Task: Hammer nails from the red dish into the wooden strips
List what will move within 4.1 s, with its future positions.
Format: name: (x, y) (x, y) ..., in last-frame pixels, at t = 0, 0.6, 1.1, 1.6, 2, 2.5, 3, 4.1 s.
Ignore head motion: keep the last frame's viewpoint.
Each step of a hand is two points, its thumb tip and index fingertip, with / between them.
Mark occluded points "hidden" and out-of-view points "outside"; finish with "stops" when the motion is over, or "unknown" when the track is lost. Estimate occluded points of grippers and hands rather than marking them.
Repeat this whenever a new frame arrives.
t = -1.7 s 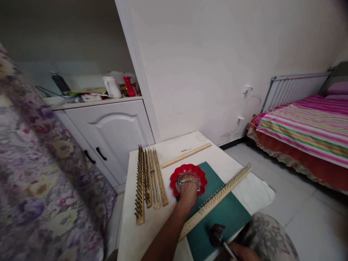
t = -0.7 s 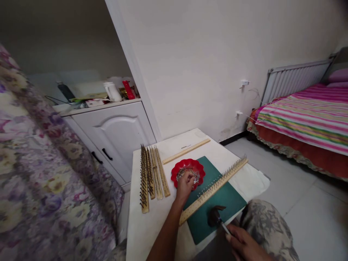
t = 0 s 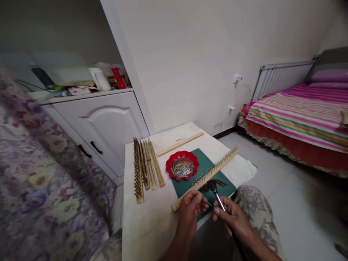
claw hammer: (217, 197) (220, 206) (216, 208) (216, 207) (215, 208) (210, 200) (195, 190) hidden
steel nail: (206, 202) (216, 216) (190, 189) (190, 188) (191, 188) (190, 188) (188, 190) hidden
left hand: (201, 193)/(201, 197) (217, 223)/(220, 227) (189, 189)/(190, 191) (189, 187)/(190, 189) (189, 188)/(191, 189) (189, 189)/(191, 190) (188, 191)/(189, 195) (183, 179)/(186, 178)
right hand: (214, 207)/(215, 206) (217, 217)/(218, 216) (213, 218)/(216, 223) (214, 219)/(216, 223) (213, 219)/(216, 223) (210, 210)/(211, 216) (196, 198)/(197, 201) unknown

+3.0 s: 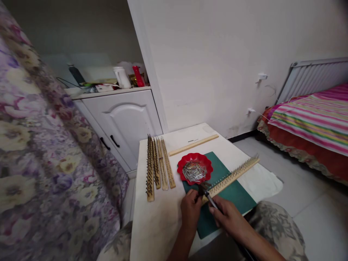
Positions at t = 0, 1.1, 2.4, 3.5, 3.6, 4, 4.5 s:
claw hammer: (210, 199) hidden (229, 215) (230, 220) stops
steel nail: hidden hidden (199, 173) (200, 202) (200, 199) (203, 197) (204, 196)
left hand: (200, 196)/(201, 201) (196, 183)/(199, 183) (198, 175)/(201, 177) (199, 199)/(198, 199) (201, 200)/(199, 201) (203, 198)/(203, 199) (204, 198)/(205, 199)

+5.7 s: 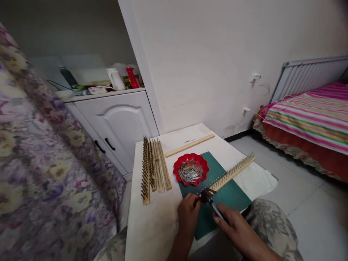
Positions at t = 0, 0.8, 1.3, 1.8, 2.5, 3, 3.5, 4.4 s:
claw hammer: (213, 206) hidden hidden (222, 217) (223, 220) (223, 220) (222, 217) (204, 204)
steel nail: hidden hidden hidden (192, 177) (191, 201) (194, 199) (197, 198) (194, 201)
left hand: (198, 202)/(202, 203) (193, 177)/(196, 178) (193, 176)/(194, 177) (190, 178)/(193, 181) (189, 204)/(192, 208) (191, 202)/(194, 206) (196, 199)/(196, 204) (192, 203)/(193, 207)

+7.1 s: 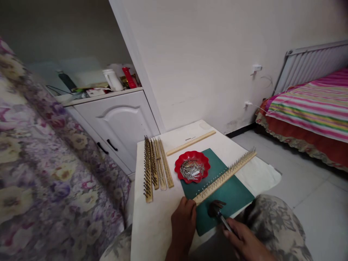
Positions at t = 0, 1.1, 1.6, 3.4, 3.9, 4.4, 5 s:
claw hammer: (221, 217) (220, 217) (210, 203) hidden hidden hidden (218, 220)
steel nail: (195, 203) (200, 198) (199, 199) hidden hidden hidden hidden
left hand: (193, 207)/(197, 208) (198, 200)/(200, 204) (197, 202)/(199, 207) (192, 173)/(194, 175) (192, 171)/(194, 173) (191, 173)/(194, 174) (181, 194)/(185, 193)
right hand: (222, 228)/(224, 237) (221, 230)/(224, 238) (212, 215)/(213, 221) unknown

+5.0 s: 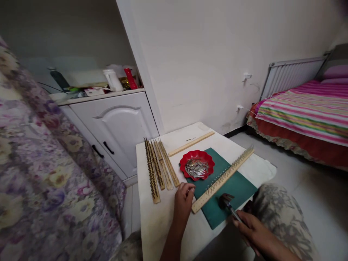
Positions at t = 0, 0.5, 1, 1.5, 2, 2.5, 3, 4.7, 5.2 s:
steel nail: (194, 188) (200, 195) (202, 196) (202, 194) (202, 192) (203, 192) (204, 192) hidden hidden
left hand: (193, 188)/(196, 188) (198, 196)/(202, 196) (201, 198)/(204, 200) (200, 197)/(203, 200) (200, 195)/(202, 198) (200, 194)/(203, 197) (203, 193)/(204, 198) (197, 182)/(200, 182) (198, 171)/(199, 172)
right hand: (231, 220)/(236, 228) (233, 221)/(237, 228) (234, 220)/(238, 229) (236, 220)/(238, 229) (235, 220)/(235, 229) (236, 220)/(231, 223) (234, 220)/(236, 229) (235, 218)/(232, 222) unknown

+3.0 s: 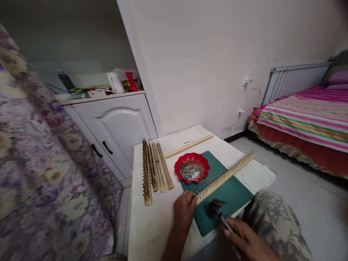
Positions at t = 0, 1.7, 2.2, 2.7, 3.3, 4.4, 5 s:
claw hammer: (222, 217) (221, 213) (221, 213) (221, 214) (223, 216) (221, 218) (215, 205)
steel nail: hidden hidden hidden hidden (188, 204) (198, 200) (199, 199)
left hand: (195, 198)/(196, 203) (189, 186)/(192, 186) (193, 175)/(194, 176) (195, 171)/(196, 171) (187, 206)/(189, 211) (195, 203)/(199, 206) (196, 201)/(199, 207)
right hand: (222, 227)/(225, 238) (225, 226)/(222, 230) unknown

